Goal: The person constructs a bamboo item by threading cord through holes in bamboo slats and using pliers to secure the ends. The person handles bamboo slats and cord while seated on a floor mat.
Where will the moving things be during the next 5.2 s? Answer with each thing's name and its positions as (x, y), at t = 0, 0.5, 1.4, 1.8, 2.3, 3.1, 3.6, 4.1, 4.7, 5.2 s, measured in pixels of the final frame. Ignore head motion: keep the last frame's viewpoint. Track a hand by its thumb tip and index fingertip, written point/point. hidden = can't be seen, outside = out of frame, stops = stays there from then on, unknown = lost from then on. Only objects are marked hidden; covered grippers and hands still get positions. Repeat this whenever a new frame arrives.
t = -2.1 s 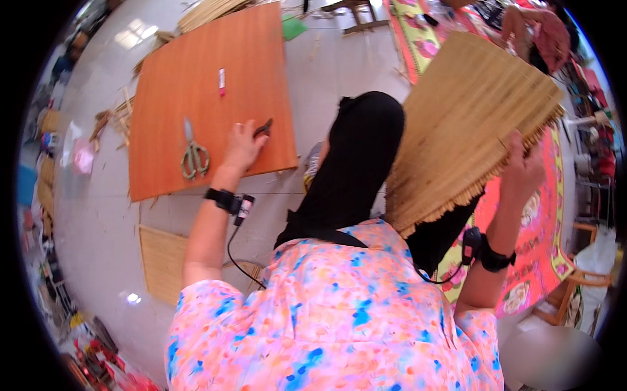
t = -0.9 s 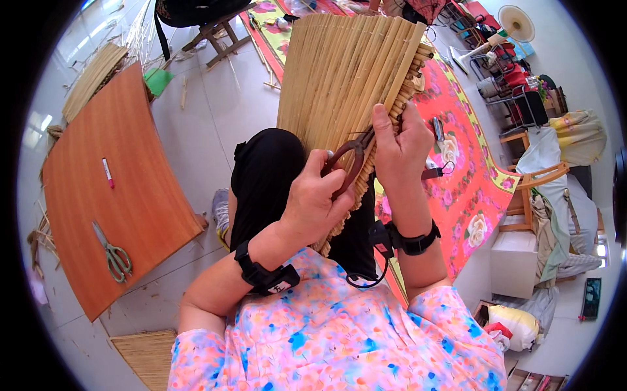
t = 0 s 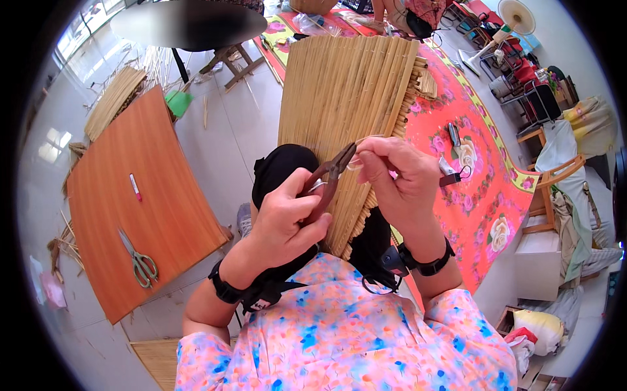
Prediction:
bamboo slat panel: (343, 112) (343, 112) (343, 112) (351, 122) (346, 119) (340, 92) (322, 86) (345, 100) (345, 106) (341, 102)
dark rusty pliers: (330, 176) (183, 221) (189, 226) stops
needle with white cord: (353, 156) (354, 197) (384, 179) (140, 146) (285, 184) (291, 76) (277, 68) (203, 71) (342, 117) (345, 116)
left hand: (319, 217)/(303, 219) (192, 230)/(183, 226) (358, 184)/(361, 173) (116, 133)/(114, 124) (279, 139)/(277, 133) (295, 98)/(297, 105) (317, 93)/(294, 100) (209, 97)/(211, 92) (322, 143)/(333, 132) (335, 140)/(340, 131)
right hand: (360, 152)/(361, 147) (366, 187)/(363, 190) (395, 167)/(395, 161) (367, 151)/(382, 140) (360, 155)/(384, 140) (336, 159)/(361, 131) (332, 164)/(347, 139) (343, 155)/(362, 137) (355, 157)/(373, 147) (356, 157)/(369, 151)

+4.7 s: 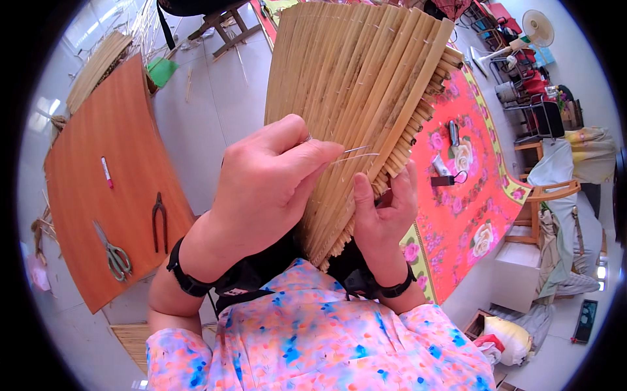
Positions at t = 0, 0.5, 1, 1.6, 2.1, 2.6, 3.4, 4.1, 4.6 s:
bamboo slat panel: (353, 112) (348, 106) (352, 107) (354, 104) (308, 79) (305, 77) (307, 76) (338, 105) (330, 105)
needle with white cord: (353, 150) (363, 149) (359, 149) (353, 146) (271, 152) (249, 154) (283, 153) (315, 152) (338, 153)
left hand: (315, 158)/(331, 147) (332, 157)/(342, 146) (329, 158)/(339, 147) (323, 150)/(336, 139) (252, 156)/(255, 151) (237, 158)/(239, 148) (254, 163)/(282, 140) (269, 171)/(296, 151) (292, 168)/(313, 149)
right hand: (353, 173)/(377, 161) (355, 174)/(372, 166) (353, 174)/(372, 166) (343, 178)/(364, 151) (301, 188)/(330, 137) (309, 190)/(339, 137) (301, 190)/(335, 137) (331, 175)/(356, 153) (332, 174)/(357, 175)

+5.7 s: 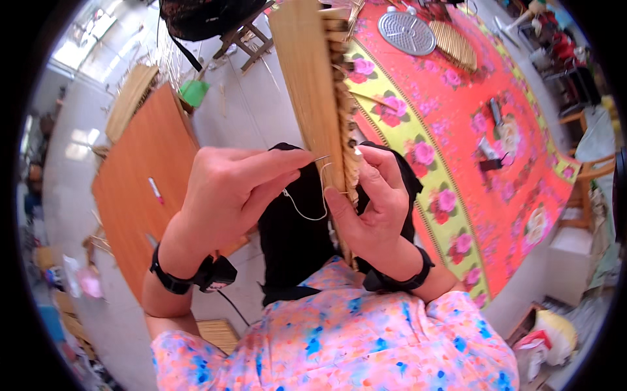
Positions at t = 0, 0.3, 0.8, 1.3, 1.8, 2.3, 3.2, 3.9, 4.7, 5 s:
bamboo slat panel: (318, 112) (292, 88) (320, 89) (321, 96) (320, 101) (320, 99) (329, 94) (312, 80) (281, 99) (284, 81)
needle with white cord: (319, 158) (290, 168) (307, 162) (305, 164) (307, 166) (308, 167) (327, 158) (326, 152) (386, 180) (386, 180)
left hand: (285, 173)/(303, 156) (254, 184)/(267, 167) (246, 176)/(262, 159) (248, 174)/(255, 161) (260, 173)/(258, 164) (262, 168)/(261, 163) (281, 163)/(284, 158) (301, 149)/(292, 134) (242, 50)/(252, 21) (270, 18)/(273, 3)
right hand: (331, 185)/(344, 144) (307, 197)/(321, 148) (319, 196)/(333, 143) (313, 204)/(330, 146) (317, 203)/(328, 148) (309, 196)/(328, 143) (317, 196)/(335, 141) (319, 181)/(332, 132) (353, 98)/(347, 65) (377, 59)/(391, 23)

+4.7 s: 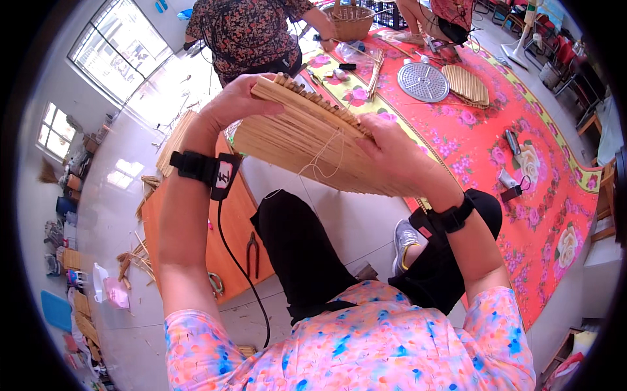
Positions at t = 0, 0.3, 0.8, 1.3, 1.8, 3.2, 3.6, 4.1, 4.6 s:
bamboo slat panel: (313, 142) (317, 129) (371, 92) (378, 175) (384, 184) (393, 186) (391, 180) (390, 178) (385, 171)
dark rusty pliers: (253, 253) (253, 253) (253, 253) (253, 253) (253, 253) (246, 237) (366, 215) (385, 214) (389, 210)
needle with white cord: (325, 154) (325, 154) (325, 154) (325, 154) (325, 154) (325, 154) (325, 154) (401, 187) (409, 187)
left hand: (286, 107)/(291, 86) (303, 84)/(303, 73) (354, 123)/(343, 110) (396, 246)/(389, 217) (398, 277)/(400, 234) (243, 239)/(250, 243) (369, 233)/(369, 239) (395, 234)/(393, 234) (406, 234)/(397, 232)
right hand: (364, 139)/(358, 116) (379, 109)/(384, 79) (364, 106)/(363, 105) (399, 193)/(405, 187) (413, 192)/(423, 206) (426, 182)/(436, 202) (422, 180)/(431, 201) (421, 181)/(430, 199) (420, 187)/(429, 202)

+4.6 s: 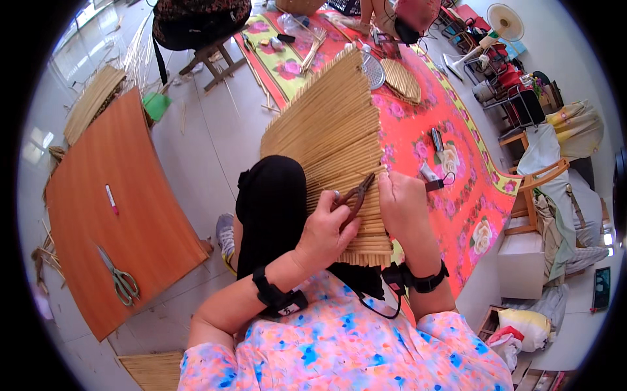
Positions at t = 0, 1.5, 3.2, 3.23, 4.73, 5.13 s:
bamboo slat panel: (331, 152) (312, 142) (312, 142) (312, 142) (323, 154) (322, 156)
dark rusty pliers: (355, 197) (330, 221) (166, 236) stops
needle with white cord: (372, 174) (359, 195) (356, 197) (351, 198) (317, 158) (342, 168)
left hand: (357, 223)/(346, 220) (325, 247)/(305, 246) (339, 176)/(345, 176) (334, 171)/(340, 174) (315, 174)/(321, 185) (335, 193)/(327, 197)
right hand: (382, 174)/(385, 190) (355, 203)/(349, 196) (390, 169)/(388, 161) (391, 165)/(389, 158) (373, 173)/(371, 176) (371, 178)/(371, 180)

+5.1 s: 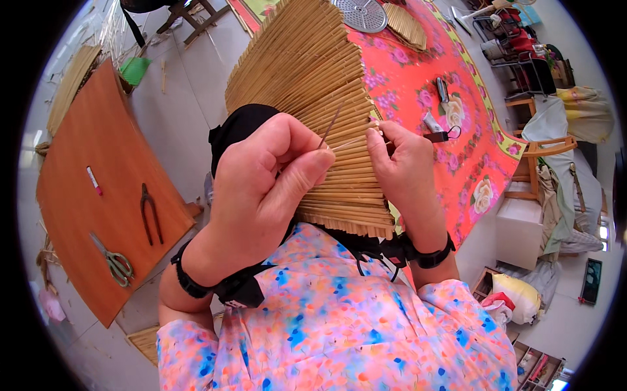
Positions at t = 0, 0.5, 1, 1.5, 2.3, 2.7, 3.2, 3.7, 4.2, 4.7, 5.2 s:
bamboo slat panel: (313, 103) (320, 113) (317, 113) (315, 114) (307, 107) (296, 112) (284, 104) (282, 101) (275, 90) (278, 85) (278, 86)
needle with white cord: (330, 127) (266, 119) (351, 152) (353, 150) (353, 137) (317, 148) (308, 147) (311, 142) (317, 140) (335, 135) (337, 135)
left hand: (325, 154)/(313, 160) (257, 119)/(252, 120) (330, 161)/(340, 150) (332, 157)/(343, 147) (334, 152)/(342, 144) (298, 157)/(300, 152) (288, 151)/(298, 144) (294, 146)/(311, 137) (291, 145)/(302, 139) (303, 148)/(314, 144) (306, 142)/(312, 139)
right hand: (371, 130)/(372, 132) (373, 131)/(372, 132) (374, 134)/(378, 138) (373, 136)/(375, 135) (364, 133)/(367, 133) (347, 172)/(351, 137) (345, 188)/(354, 153) (350, 187)/(353, 156) (346, 186)/(352, 147) (348, 183)/(354, 146) (341, 179)/(346, 145)

